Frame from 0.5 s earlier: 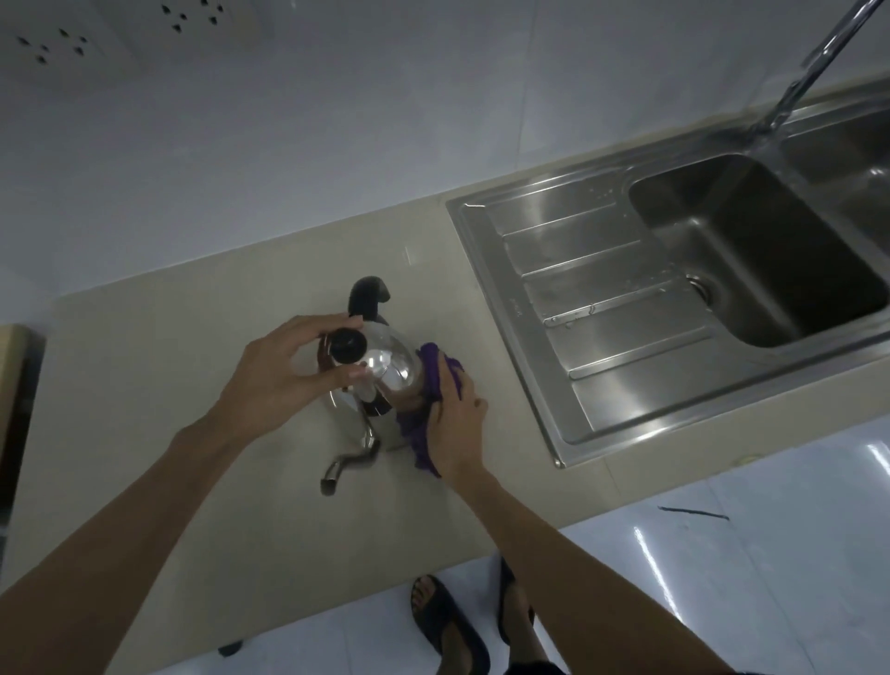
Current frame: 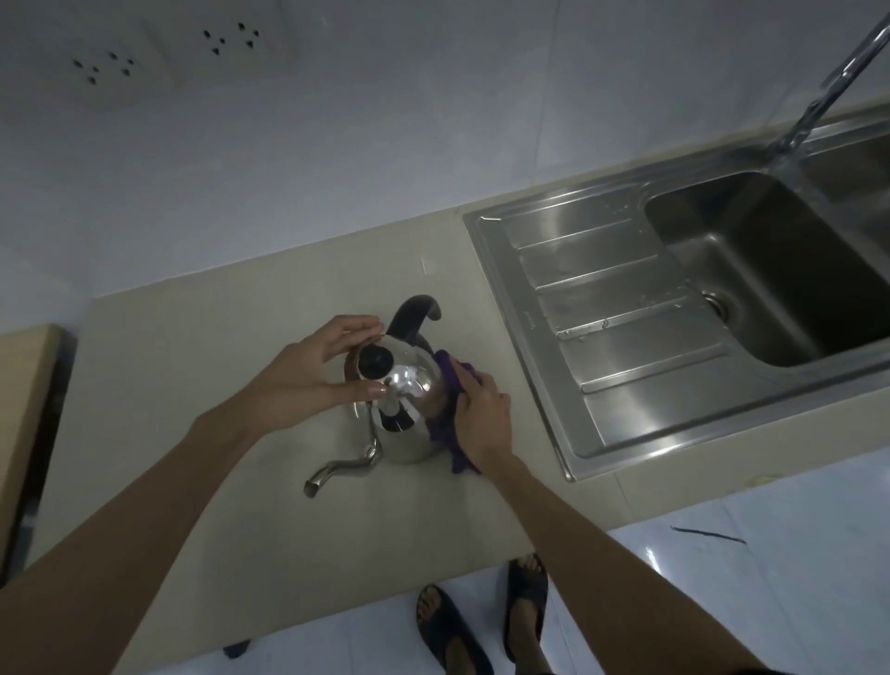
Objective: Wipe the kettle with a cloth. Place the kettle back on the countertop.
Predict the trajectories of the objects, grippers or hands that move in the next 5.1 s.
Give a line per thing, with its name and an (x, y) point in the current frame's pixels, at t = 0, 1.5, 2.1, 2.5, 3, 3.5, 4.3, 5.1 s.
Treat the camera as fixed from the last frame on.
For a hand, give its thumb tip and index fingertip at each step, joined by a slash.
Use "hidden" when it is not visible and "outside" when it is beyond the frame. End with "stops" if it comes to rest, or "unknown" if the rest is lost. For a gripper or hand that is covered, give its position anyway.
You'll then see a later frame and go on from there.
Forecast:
stainless steel gooseneck kettle: (395, 404) (392, 399) (399, 404) (398, 403) (409, 386) (396, 379) (397, 374) (405, 376)
purple cloth: (449, 408) (459, 408) (424, 322) (480, 368) (508, 398) (445, 367) (468, 414) (596, 371)
left hand: (388, 398)/(384, 326) (386, 401)/(391, 326) (404, 402)/(377, 333) (385, 412)/(394, 331) (382, 385)/(390, 311) (440, 395)/(446, 417) (420, 412)/(427, 424) (422, 416)/(433, 432)
right hand: (467, 387)/(454, 354) (484, 383)/(477, 362) (456, 352)/(422, 322) (495, 362)/(464, 360) (516, 389)/(491, 355) (471, 393)/(442, 362) (486, 452)/(461, 436) (593, 380)/(583, 354)

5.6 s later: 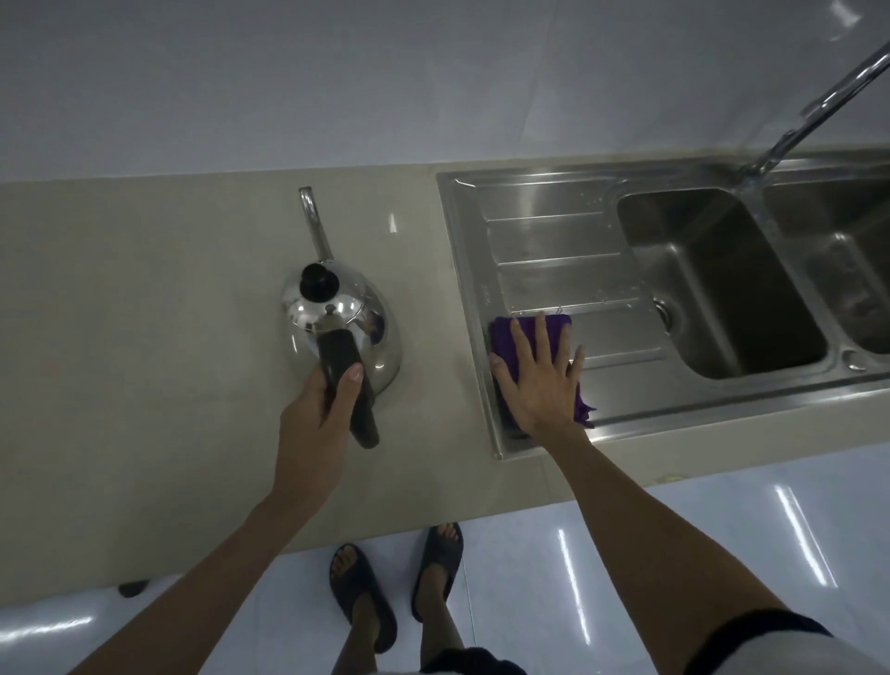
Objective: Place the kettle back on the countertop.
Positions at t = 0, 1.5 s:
stainless steel gooseneck kettle: (338, 327) (320, 177)
purple cloth: (533, 359) (514, 319)
left hand: (355, 371)/(361, 391) (250, 177)/(257, 154)
right hand: (497, 355)/(518, 325) (365, 184)/(366, 201)

